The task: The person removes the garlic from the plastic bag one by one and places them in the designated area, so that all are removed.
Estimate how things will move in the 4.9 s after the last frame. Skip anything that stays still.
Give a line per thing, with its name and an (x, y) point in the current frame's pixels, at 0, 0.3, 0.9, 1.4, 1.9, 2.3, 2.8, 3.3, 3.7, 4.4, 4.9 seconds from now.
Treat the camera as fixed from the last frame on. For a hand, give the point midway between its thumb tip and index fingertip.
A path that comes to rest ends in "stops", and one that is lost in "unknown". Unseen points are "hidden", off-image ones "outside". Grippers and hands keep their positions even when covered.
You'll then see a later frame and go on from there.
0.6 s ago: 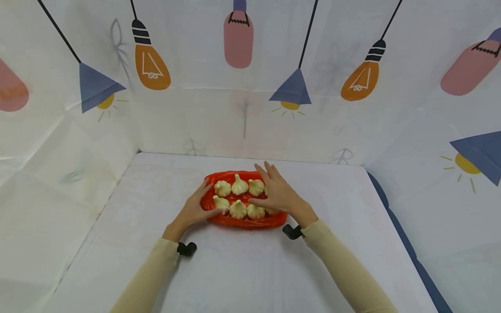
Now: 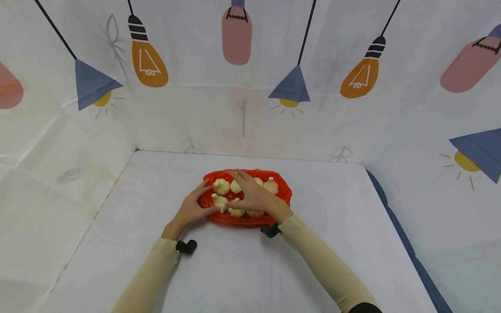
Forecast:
white garlic bulb: (220, 203) (220, 203) (220, 202) (220, 202) (220, 202) (219, 203) (220, 201) (225, 194) (235, 187) (262, 177) (280, 173)
right hand: (226, 190) (220, 193) (218, 200) (217, 203) (217, 205) (217, 205) (218, 202) (225, 196) (237, 189) (266, 179) (285, 173)

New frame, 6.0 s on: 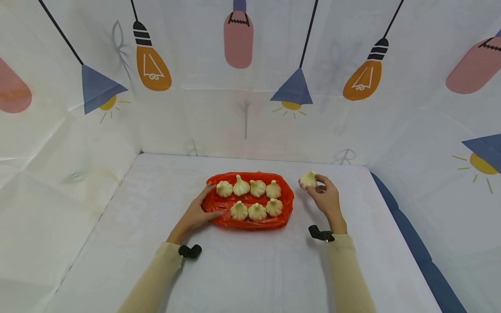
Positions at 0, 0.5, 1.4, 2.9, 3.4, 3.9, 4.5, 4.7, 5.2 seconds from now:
right hand: (313, 183) (315, 186) (311, 185) (297, 170) (273, 170) (255, 171) (238, 176) (233, 176) (222, 182)

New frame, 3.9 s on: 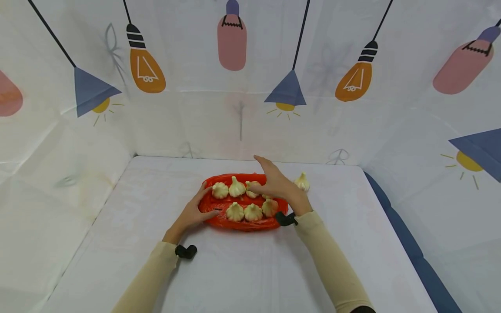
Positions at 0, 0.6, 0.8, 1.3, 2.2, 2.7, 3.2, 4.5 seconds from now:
right hand: (250, 172) (234, 177) (229, 177) (217, 183) (214, 190) (213, 194) (214, 196) (217, 197)

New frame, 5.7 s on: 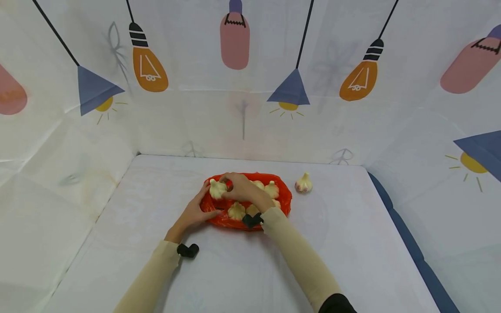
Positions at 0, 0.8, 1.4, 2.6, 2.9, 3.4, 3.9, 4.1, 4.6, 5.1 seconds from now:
white garlic bulb: (218, 189) (231, 182) (256, 178) (302, 177) (313, 180) (319, 184) stops
right hand: (220, 191) (233, 185) (260, 180) (308, 180) (321, 183) (327, 187) stops

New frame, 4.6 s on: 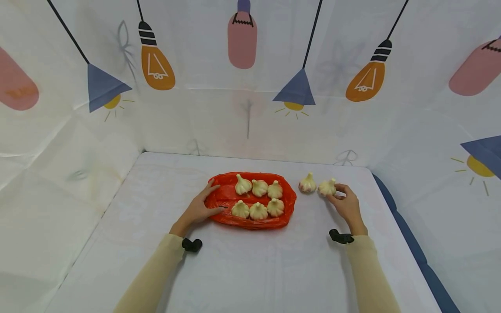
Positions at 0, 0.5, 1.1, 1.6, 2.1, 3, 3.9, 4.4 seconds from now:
right hand: (334, 190) (333, 190) (331, 188) (334, 187) (333, 183) (278, 181) (242, 198) (239, 203)

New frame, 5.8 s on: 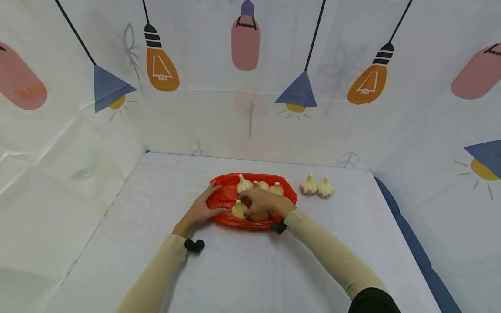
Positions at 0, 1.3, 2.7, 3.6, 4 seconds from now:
white garlic bulb: (240, 210) (237, 207) (246, 197) (261, 193) (272, 190)
right hand: (241, 211) (238, 210) (248, 199) (263, 196) (276, 192)

